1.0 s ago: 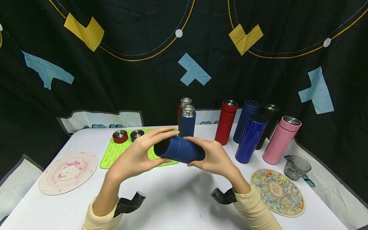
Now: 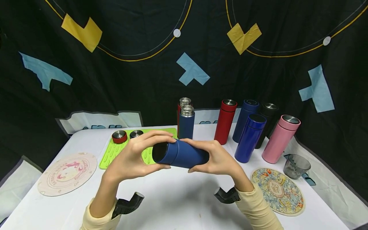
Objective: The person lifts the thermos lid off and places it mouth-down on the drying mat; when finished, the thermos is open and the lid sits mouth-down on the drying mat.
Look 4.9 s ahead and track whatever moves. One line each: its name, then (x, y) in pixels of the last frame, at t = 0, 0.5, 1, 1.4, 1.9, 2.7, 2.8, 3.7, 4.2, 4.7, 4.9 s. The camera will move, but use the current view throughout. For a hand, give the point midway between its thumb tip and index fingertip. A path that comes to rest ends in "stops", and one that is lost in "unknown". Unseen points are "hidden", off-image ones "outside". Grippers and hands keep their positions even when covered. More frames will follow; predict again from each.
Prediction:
navy blue thermos: (191, 155) (191, 153) (189, 150) (192, 153) (190, 149) (190, 148) (190, 148) (194, 151) (192, 147) stops
navy blue lid with black top: (165, 153) (164, 148) (163, 145) (165, 150) (164, 143) (165, 145) (165, 144) (167, 148) (167, 143) (167, 147) (167, 144)
left hand: (167, 156) (166, 150) (166, 145) (164, 151) (164, 142) (164, 144) (164, 142) (163, 148) (164, 143) (164, 147) (164, 143)
right hand: (181, 156) (181, 153) (181, 151) (183, 154) (182, 150) (183, 150) (183, 149) (185, 152) (185, 148) stops

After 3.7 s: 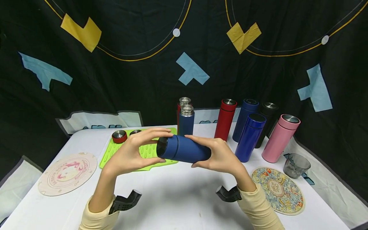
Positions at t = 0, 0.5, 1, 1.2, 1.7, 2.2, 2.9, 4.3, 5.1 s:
navy blue thermos: (193, 151) (192, 146) (193, 149) (192, 146) (193, 147) (192, 146) (194, 142) (187, 141) (186, 140)
navy blue lid with black top: (167, 148) (166, 143) (167, 147) (166, 143) (166, 146) (166, 143) (163, 137) (154, 132) (154, 134)
left hand: (163, 148) (163, 142) (164, 147) (164, 143) (165, 145) (164, 143) (160, 134) (151, 131) (151, 132)
right hand: (185, 152) (185, 147) (185, 150) (185, 148) (185, 149) (185, 147) (185, 143) (183, 141) (181, 137)

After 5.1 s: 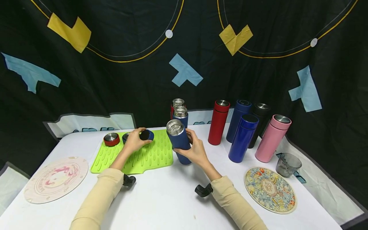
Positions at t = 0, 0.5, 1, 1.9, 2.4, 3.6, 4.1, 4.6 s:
left hand: (145, 134) (144, 134) (145, 133) (144, 133) (143, 135) (127, 158) (120, 164) (120, 166)
right hand: (175, 139) (178, 137) (178, 136) (179, 137) (181, 138) (207, 132) (215, 123) (214, 120)

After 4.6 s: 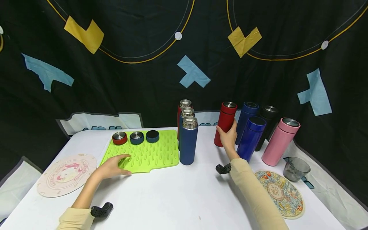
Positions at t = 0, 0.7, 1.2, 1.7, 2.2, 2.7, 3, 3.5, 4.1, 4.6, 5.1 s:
red thermos: (225, 127) (223, 129) (220, 130) (220, 127) (213, 132) (200, 143) (194, 150) (193, 158) (190, 161) (192, 159) (189, 154)
red lid with steel top: (229, 107) (226, 109) (222, 108) (222, 100) (209, 105) (187, 120) (176, 132) (166, 151) (163, 155) (166, 153) (164, 147)
left hand: (128, 164) (128, 161) (135, 150) (149, 137) (161, 133) (163, 136) (164, 137) (167, 151) (165, 157) (167, 155) (165, 147)
right hand: (220, 122) (219, 123) (217, 124) (217, 120) (209, 125) (195, 138) (187, 146) (182, 157) (179, 159) (180, 158) (180, 154)

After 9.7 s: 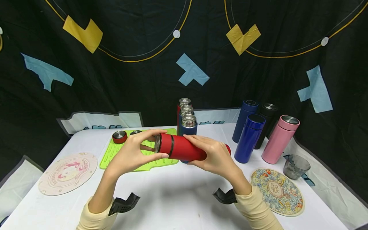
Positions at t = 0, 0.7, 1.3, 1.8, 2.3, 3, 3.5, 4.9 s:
red thermos: (190, 149) (192, 151) (191, 148) (192, 150) (193, 147) (199, 133) (213, 127) (208, 126)
red lid with steel top: (163, 145) (165, 148) (164, 144) (165, 148) (162, 140) (157, 136) (160, 136) (167, 135)
left hand: (162, 144) (164, 149) (163, 143) (163, 148) (160, 140) (155, 136) (157, 135) (164, 134)
right hand: (182, 150) (183, 153) (183, 149) (184, 152) (186, 148) (195, 135) (208, 123) (205, 120)

